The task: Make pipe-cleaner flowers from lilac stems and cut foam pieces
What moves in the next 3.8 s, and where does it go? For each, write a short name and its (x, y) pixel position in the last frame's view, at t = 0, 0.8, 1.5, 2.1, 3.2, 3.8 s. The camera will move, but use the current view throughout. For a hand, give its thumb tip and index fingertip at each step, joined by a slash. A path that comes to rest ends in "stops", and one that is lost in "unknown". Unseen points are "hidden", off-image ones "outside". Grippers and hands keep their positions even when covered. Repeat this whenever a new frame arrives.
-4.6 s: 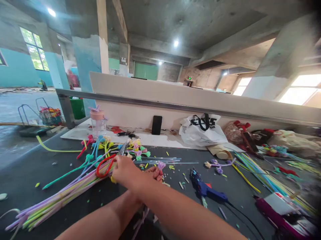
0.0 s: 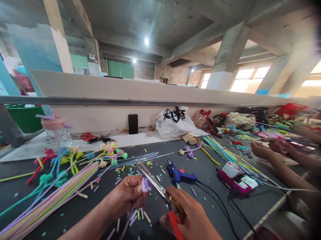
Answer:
red and yellow handled scissors: (168, 199) (160, 189) (145, 156) hidden (151, 146) (151, 146)
lilac pipe-cleaner flower: (146, 185) (137, 165) (142, 188) (140, 175) (137, 165) (138, 165)
left hand: (143, 188)/(142, 197) (136, 169)/(137, 176) (137, 191)/(141, 201) (136, 178)/(137, 185) (137, 169)/(139, 171) (136, 170)/(135, 180)
right hand: (165, 220)/(162, 198) (157, 198)/(158, 186) (149, 159)/(145, 153) unknown

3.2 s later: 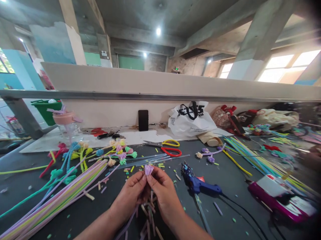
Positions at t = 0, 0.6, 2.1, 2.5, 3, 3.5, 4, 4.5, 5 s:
left hand: (149, 176)/(151, 177) (147, 177)/(146, 189) (147, 174)/(145, 181) (146, 172)/(144, 181) (147, 175)/(147, 186) (148, 178)/(147, 187) (148, 181)/(146, 189) (148, 182)/(149, 187) (147, 178)/(147, 186)
right hand: (148, 175)/(147, 171) (150, 180)/(149, 173) (154, 178)/(149, 169) (152, 179)/(149, 177) (153, 178)/(152, 181) (154, 177)/(153, 181) (154, 179)/(154, 185) (153, 181)/(154, 189) (155, 177)/(151, 176)

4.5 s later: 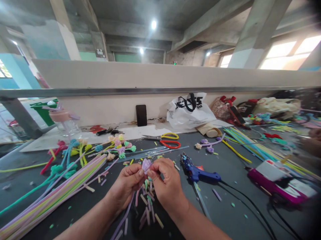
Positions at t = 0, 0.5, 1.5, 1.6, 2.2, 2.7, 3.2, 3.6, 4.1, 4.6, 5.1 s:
left hand: (146, 171)/(146, 175) (144, 168)/(145, 175) (147, 170)/(143, 180) (147, 169)/(143, 180) (147, 168)/(140, 181) (146, 169)/(140, 182) (144, 170)/(142, 181) (143, 170)/(143, 180) (143, 171)/(140, 182) (146, 172)/(144, 182) (145, 171)/(143, 181)
right hand: (150, 170)/(151, 177) (152, 166)/(148, 164) (151, 167)/(151, 172) (151, 167)/(151, 172) (150, 166)/(149, 168) (150, 167)/(150, 171) (152, 164)/(149, 163) (150, 167)/(148, 169) (150, 168)/(148, 171) (151, 167)/(149, 170) (164, 155)/(160, 154)

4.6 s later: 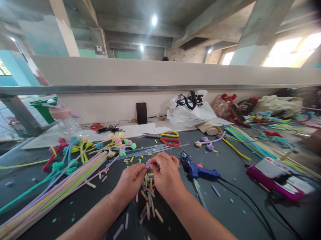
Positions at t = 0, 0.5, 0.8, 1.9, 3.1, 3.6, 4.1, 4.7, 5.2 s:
lilac pipe-cleaner flower: (148, 164) (148, 166) (142, 162) (144, 164) (148, 159) (152, 156) (149, 157) (147, 160) (154, 159)
left hand: (147, 169)/(144, 179) (145, 168)/(143, 178) (139, 168)/(139, 175) (140, 171)/(140, 177) (142, 169)/(147, 168) (147, 173)/(151, 168) (145, 166)/(145, 167) (145, 166)/(144, 167) (141, 166)/(142, 166)
right hand: (152, 164)/(150, 167) (164, 153)/(160, 152) (154, 162)/(151, 164) (150, 164)/(150, 169) (146, 167)/(139, 166) (149, 161)/(144, 161) (148, 163)/(147, 170) (146, 166)/(147, 174) (155, 165)/(154, 174)

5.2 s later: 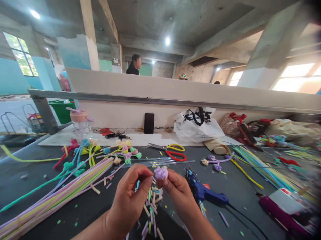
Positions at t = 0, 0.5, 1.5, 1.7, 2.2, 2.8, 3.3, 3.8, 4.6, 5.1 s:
lilac pipe-cleaner flower: (161, 173) (159, 174) (158, 172) (158, 171) (157, 171) (156, 174) (164, 164) (172, 162) (157, 170) (154, 171)
left hand: (149, 178)/(150, 179) (152, 178)/(151, 184) (154, 175)/(153, 183) (155, 176)/(154, 184) (155, 175)/(153, 178) (152, 177)/(150, 184) (159, 190)/(160, 181) (143, 182)/(146, 188) (156, 176)/(157, 180) (154, 177)/(155, 177)
right hand: (162, 179)/(160, 189) (161, 180)/(159, 191) (159, 177)/(159, 189) (160, 178)/(159, 190) (158, 178)/(156, 188) (155, 181)/(155, 192) (165, 171)/(161, 177) (173, 167)/(171, 174) (162, 173)/(157, 185) (156, 177)/(156, 187)

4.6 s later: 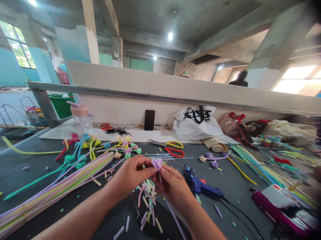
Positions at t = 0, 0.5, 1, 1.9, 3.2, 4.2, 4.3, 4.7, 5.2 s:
lilac pipe-cleaner flower: (157, 164) (155, 166) (159, 169) (157, 175) (160, 173) (155, 162) (154, 162) (146, 155) (157, 167)
left hand: (156, 170)/(157, 173) (155, 170)/(156, 171) (152, 166)/(152, 169) (150, 177)/(152, 184) (148, 178)/(155, 179) (158, 169)/(162, 179) (158, 169)/(161, 177) (148, 161)/(149, 164) (154, 172)/(156, 176)
right hand: (162, 167)/(157, 178) (156, 170)/(156, 180) (160, 173)/(158, 182) (157, 179)/(154, 186) (162, 176)/(160, 184) (158, 167)/(155, 178) (158, 167)/(154, 179) (153, 173)/(154, 183) (160, 168)/(156, 160)

